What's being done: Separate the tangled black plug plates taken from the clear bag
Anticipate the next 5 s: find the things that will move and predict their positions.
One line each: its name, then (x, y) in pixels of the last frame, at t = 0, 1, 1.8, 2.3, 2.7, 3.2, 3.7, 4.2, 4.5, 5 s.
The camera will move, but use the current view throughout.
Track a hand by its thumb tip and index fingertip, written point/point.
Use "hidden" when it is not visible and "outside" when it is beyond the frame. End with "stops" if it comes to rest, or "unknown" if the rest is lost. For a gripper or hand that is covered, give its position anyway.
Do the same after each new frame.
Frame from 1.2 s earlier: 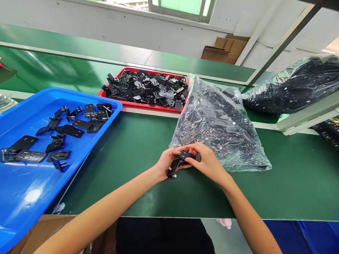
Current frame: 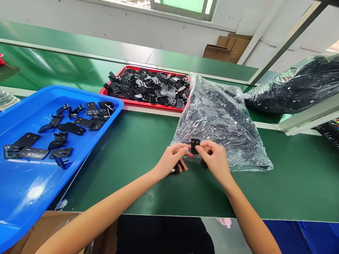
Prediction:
small bunch of black plug plates: (175, 169) (175, 166) (173, 164) (170, 157) (170, 157) (172, 163) (168, 162) (164, 158) (175, 166) (187, 152)
pair of black plug plates: (195, 146) (194, 153) (190, 147) (187, 148) (186, 147) (188, 148) (171, 111) hidden hidden hidden
left hand: (190, 149)/(191, 149) (187, 143)/(186, 156) (187, 146)/(186, 151) (180, 143)/(181, 151) (180, 143)/(180, 150) (184, 145)/(183, 154) (175, 142)/(178, 153) (164, 140)/(169, 146) (178, 145)/(185, 156) (186, 148)/(190, 146)
right hand: (196, 147)/(198, 153) (197, 145)/(194, 146) (198, 143)/(193, 145) (197, 143)/(192, 145) (196, 144)/(191, 146) (194, 145)/(190, 147) (170, 111)/(174, 111) (157, 168)/(150, 152) (164, 174)/(170, 166) (189, 151)/(187, 140)

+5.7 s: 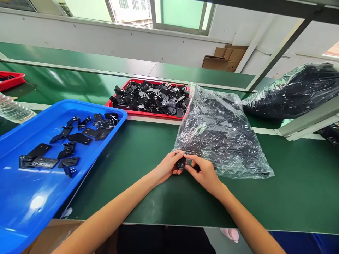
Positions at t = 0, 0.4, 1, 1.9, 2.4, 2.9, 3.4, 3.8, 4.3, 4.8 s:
small bunch of black plug plates: (183, 163) (183, 155) (188, 154) (181, 159) (186, 159) (187, 162) stops
left hand: (186, 151)/(185, 158) (185, 154)/(187, 153) (181, 156)/(183, 147) (176, 149)/(191, 150) (177, 147)/(194, 152) (178, 150)/(193, 153) (177, 149)/(192, 154) (179, 150)/(194, 153) (181, 151)/(192, 155) (180, 151)/(189, 157)
right hand: (187, 165)/(183, 158) (200, 152)/(201, 157) (196, 154)/(197, 160) (189, 160)/(189, 167) (201, 159)/(200, 151) (192, 163)/(191, 148) (189, 171)/(189, 153) (192, 168)/(191, 155) (185, 176)/(181, 159) (186, 171)/(185, 157)

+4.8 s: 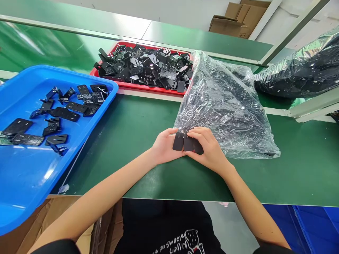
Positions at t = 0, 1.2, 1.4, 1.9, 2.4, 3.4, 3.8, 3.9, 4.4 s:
small bunch of black plug plates: (188, 143) (187, 141) (187, 140) (187, 139) (185, 139) stops
left hand: (179, 130)/(189, 136) (173, 121)/(194, 132) (173, 120)/(194, 128) (175, 121)/(195, 129) (174, 120)/(193, 129) (170, 118)/(195, 126) (172, 118)/(196, 126) (171, 118)/(196, 126) (170, 118)/(193, 125)
right hand: (186, 151)/(186, 136) (188, 150)/(189, 133) (188, 149)/(190, 132) (187, 151)/(190, 129) (185, 151)/(190, 127) (186, 149)/(194, 124) stops

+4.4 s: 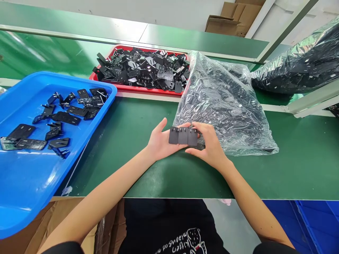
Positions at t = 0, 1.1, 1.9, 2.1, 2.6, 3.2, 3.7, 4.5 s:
small bunch of black plug plates: (183, 136) (201, 144) (154, 137) (171, 138) (175, 140) (162, 126) (159, 125) (159, 125)
left hand: (168, 118)/(191, 124) (173, 125)/(189, 130) (155, 114)/(168, 117) (160, 116)/(185, 121) (164, 117)/(190, 125) (149, 105)/(175, 112) (146, 104)/(171, 110) (143, 104)/(170, 109)
right hand: (185, 150)/(191, 123) (202, 128)/(190, 134) (149, 151)/(142, 120) (171, 153)/(175, 109) (181, 148)/(184, 126) (184, 145)/(187, 125) (182, 147)/(181, 130) (182, 147)/(180, 131)

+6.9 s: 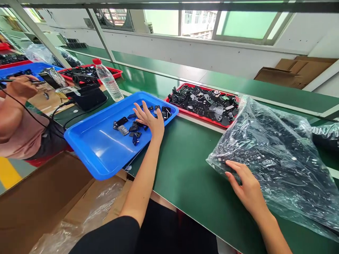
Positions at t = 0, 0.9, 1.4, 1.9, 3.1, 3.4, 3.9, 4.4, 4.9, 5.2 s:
clear bag of black plates: (275, 162) (278, 149) (273, 146) (271, 146) (266, 146) (267, 146) (270, 145) (283, 150) stops
large handful of tangled black plug plates: hidden hidden hidden hidden hidden hidden (274, 195) (265, 157) (218, 158) (223, 157)
left hand: (158, 110)/(146, 101) (233, 155)/(240, 158) (229, 155)/(235, 161) (231, 156)/(236, 161) (233, 159)/(246, 148) (233, 158)/(250, 148) (234, 160)/(249, 154) (232, 144)/(244, 153) (216, 145)/(224, 151) (216, 144)/(230, 148)
right hand: (231, 175)/(228, 167) (251, 177)/(256, 165) (252, 159)/(261, 146) (250, 160)/(256, 147) (259, 147)/(263, 141) (270, 151)/(268, 148) (264, 197)/(257, 182) (254, 159)/(253, 147) (209, 166)/(214, 146) (234, 164)/(234, 151)

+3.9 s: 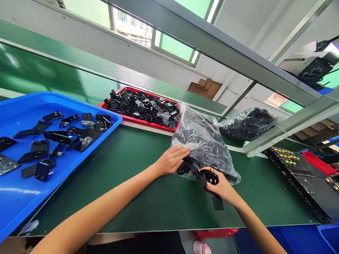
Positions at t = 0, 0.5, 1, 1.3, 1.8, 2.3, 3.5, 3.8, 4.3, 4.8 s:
clear bag of black plates: (201, 143) (208, 145) (208, 145) (208, 145) (208, 145) (204, 143) (208, 148) stops
large handful of tangled black plug plates: (209, 177) (200, 152) (170, 163) (174, 161) (163, 151) (151, 142) (153, 142) (152, 144) (154, 143) (169, 150)
left hand: (182, 161)/(191, 153) (178, 148)/(188, 153) (167, 152)/(174, 156) (167, 151)/(178, 152) (155, 141)/(167, 138) (141, 136)/(153, 132) (143, 137)/(155, 136) (142, 138)/(154, 136) (148, 136)/(158, 129) (162, 141)/(173, 138)
right hand: (204, 182)/(199, 173) (194, 156)/(192, 147) (163, 175)/(165, 153) (182, 165)/(181, 154) (182, 172)/(189, 181) (213, 154)/(210, 148) unknown

